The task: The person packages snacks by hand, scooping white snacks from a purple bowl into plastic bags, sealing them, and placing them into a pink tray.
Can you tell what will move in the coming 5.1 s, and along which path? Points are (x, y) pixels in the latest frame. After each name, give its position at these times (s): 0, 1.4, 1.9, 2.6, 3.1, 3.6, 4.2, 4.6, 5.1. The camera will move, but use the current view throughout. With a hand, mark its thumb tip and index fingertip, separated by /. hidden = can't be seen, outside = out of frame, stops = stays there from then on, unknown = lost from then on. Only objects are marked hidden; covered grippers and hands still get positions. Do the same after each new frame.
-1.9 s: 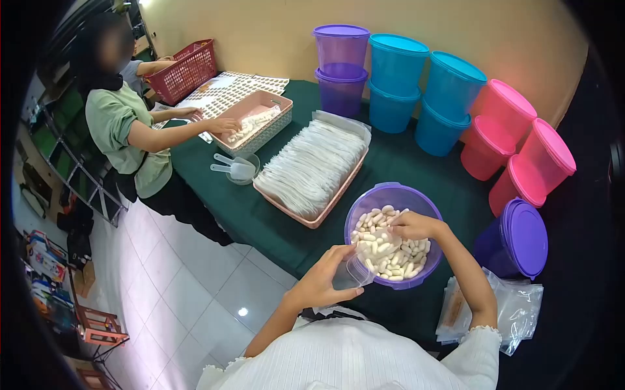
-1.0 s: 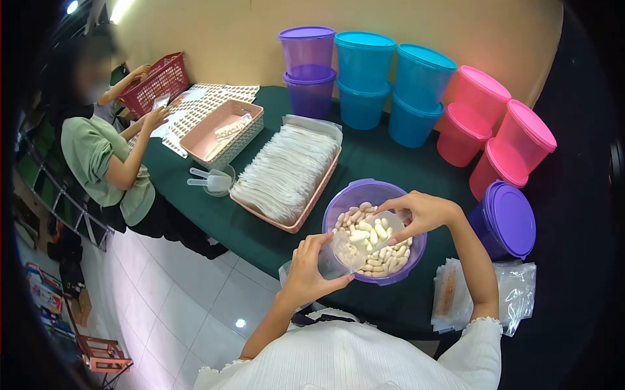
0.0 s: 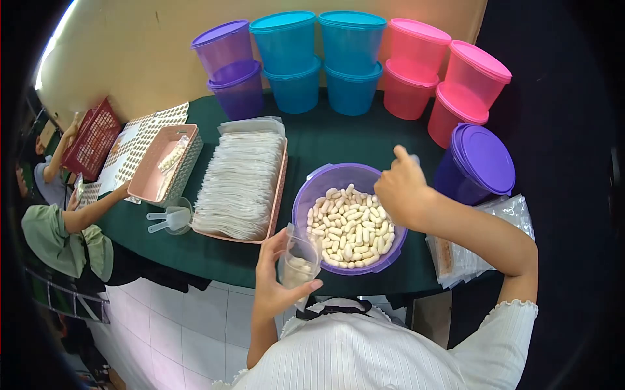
translucent plastic scoop: (413, 162) (351, 207) (356, 213) (367, 201) (356, 214) (357, 225) (363, 220) (360, 207) (360, 207)
clear plastic zip bag: (299, 265) (305, 268) (308, 267) (308, 254) (298, 252) (295, 255) (311, 250) (329, 251) (338, 277)
left hand: (320, 285)/(286, 231) (328, 286)/(302, 236) (330, 288)/(300, 234) (331, 281)/(302, 223) (332, 274)/(304, 221) (333, 274)/(308, 222) (341, 265)/(306, 219) (341, 243)/(304, 212) (318, 263)/(315, 243)
right hand: (400, 218)/(401, 196) (356, 218)/(340, 198) (363, 233)/(348, 201) (384, 222)/(368, 177) (377, 236)/(353, 197) (376, 245)/(350, 205) (373, 237)/(366, 199) (360, 220)/(356, 226) (351, 233)/(331, 233)

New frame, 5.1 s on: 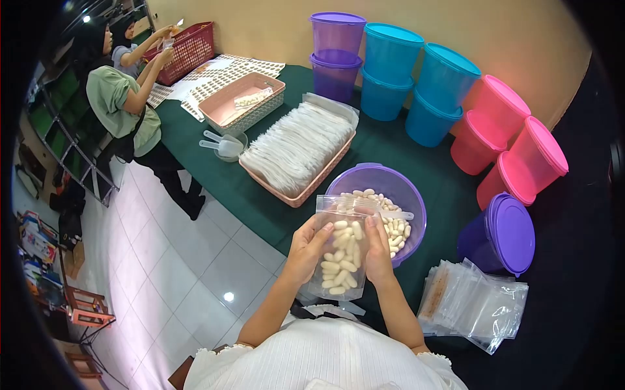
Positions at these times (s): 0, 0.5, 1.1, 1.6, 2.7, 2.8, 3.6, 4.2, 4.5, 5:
clear plastic zip bag: (340, 249) (282, 256) (208, 276) (186, 284) (192, 190) (194, 185) (208, 143) (203, 148) stops
left hand: (331, 225)/(337, 211) (243, 225)/(256, 225) (164, 250)/(169, 255) (148, 255)/(150, 260) (169, 157)/(172, 159) (171, 153)/(174, 155) (189, 106)/(197, 110) (195, 111)/(198, 114) (191, 115)/(192, 118) (187, 113)/(189, 117)
right hand: (371, 217)/(355, 209) (286, 223)/(276, 225) (177, 241)/(179, 249) (152, 251)/(156, 256) (171, 154)/(173, 158) (175, 149)/(176, 152) (202, 104)/(199, 110) (200, 113)/(199, 116) (192, 118)/(193, 120) (195, 119)/(193, 119)

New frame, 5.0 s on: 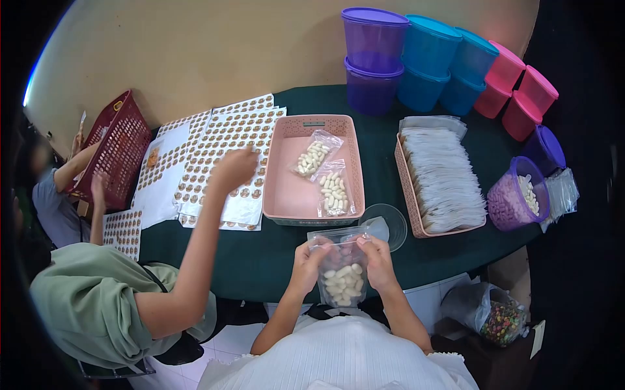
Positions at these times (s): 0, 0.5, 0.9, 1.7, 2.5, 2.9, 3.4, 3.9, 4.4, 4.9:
clear plastic zip bag: (342, 268) (356, 251) (318, 197) (322, 189) (327, 186) stops
clear plastic zip bag: hidden hidden hidden hidden hidden (452, 228) (476, 222) (553, 201) (546, 190) (554, 174)
left hand: (325, 243)/(333, 244) (349, 278)/(351, 261) (320, 210)/(317, 200) (337, 192)/(320, 177) (463, 223)/(461, 230) (458, 224)/(459, 232) (484, 216)/(483, 229) (553, 213)/(548, 223) (546, 206)/(543, 211) (558, 208)/(558, 191)
right hand: (359, 239)/(345, 242) (381, 222)/(369, 222) (373, 238)/(367, 231) (434, 267)/(428, 259) (505, 283)/(500, 279) (517, 288)/(512, 283) (524, 292)/(519, 288) (566, 238)/(560, 227) (557, 209)/(554, 209) (557, 194)/(561, 197)

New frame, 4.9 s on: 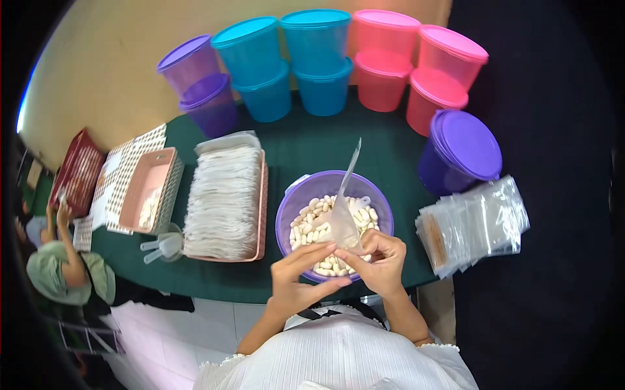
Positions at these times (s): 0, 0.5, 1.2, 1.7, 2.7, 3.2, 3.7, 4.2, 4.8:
translucent plastic scoop: (357, 205) (357, 205) (357, 205) (357, 205) (357, 205) (357, 205) (357, 205) (328, 216) (335, 194)
clear plastic zip bag: (344, 210) (331, 220) (327, 229) (308, 219) (287, 247) (296, 260) (271, 265) (268, 267) (281, 278)
left hand: (342, 279)/(333, 248) (341, 267)/(339, 259) (275, 238)/(260, 222) (253, 221)/(249, 222) (296, 281)/(254, 221) (316, 298)/(291, 225) (294, 294)/(266, 233) (294, 299)/(260, 235) (304, 306)/(282, 247)
right hand: (341, 252)/(361, 259) (349, 262)/(368, 258) (359, 245)/(339, 227) (336, 227)/(324, 211) (311, 238)/(304, 218) (305, 257)/(296, 238) (341, 175)/(315, 202) (333, 220)/(333, 212) (330, 195)/(327, 187)

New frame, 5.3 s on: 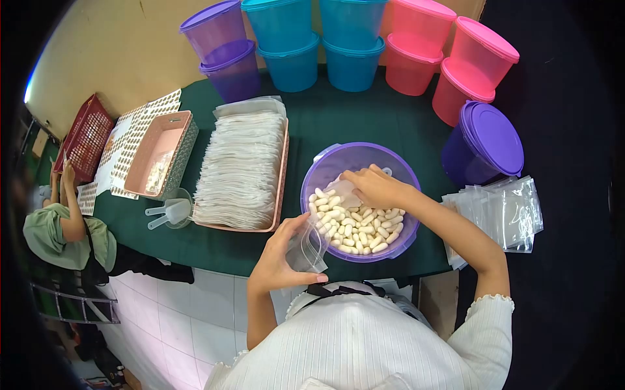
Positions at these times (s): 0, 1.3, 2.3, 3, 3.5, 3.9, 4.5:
translucent plastic scoop: (348, 190) (403, 147) (405, 134) (369, 204) (354, 218) (345, 215) (374, 165)
clear plastic zip bag: (306, 248) (352, 181) (317, 168) (297, 216) (286, 243) (284, 248) (330, 245)
left hand: (326, 280)/(309, 216) (376, 201)/(341, 154) (347, 197)/(303, 139) unknown
right hand: (356, 198)/(346, 181) (409, 122)/(412, 135) (415, 143)/(420, 119) (374, 223)/(361, 197) (362, 235)/(348, 206) (360, 226)/(348, 200) (396, 181)/(365, 151)

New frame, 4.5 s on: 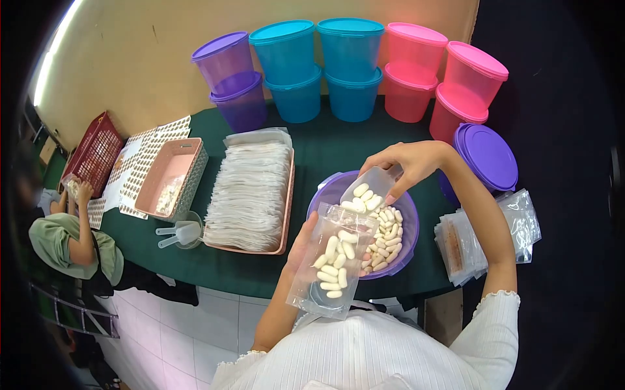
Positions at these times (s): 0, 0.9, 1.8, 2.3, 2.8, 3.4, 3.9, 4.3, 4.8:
translucent plastic scoop: (371, 190) (375, 195) (389, 204) (395, 183) (372, 219) stops
clear plastic zip bag: (333, 261) (343, 258) (363, 262) (363, 267) (360, 280) (256, 344) (203, 375) (178, 366) (137, 304)
left hand: (310, 213)/(361, 221) (327, 211)/(370, 214) (350, 216)/(380, 217) (320, 234)/(358, 226) (306, 257)/(340, 236) (226, 329)/(234, 316) (183, 366)/(192, 363) (165, 357)/(167, 354) (125, 295)/(129, 294)
right hand: (390, 203)/(363, 178) (401, 212)/(367, 190) (419, 208)/(384, 193) (416, 196)/(392, 173) (368, 248)/(364, 257) (254, 316)/(250, 318) (192, 358)/(193, 358) (167, 352)/(163, 349) (133, 287)/(133, 288)

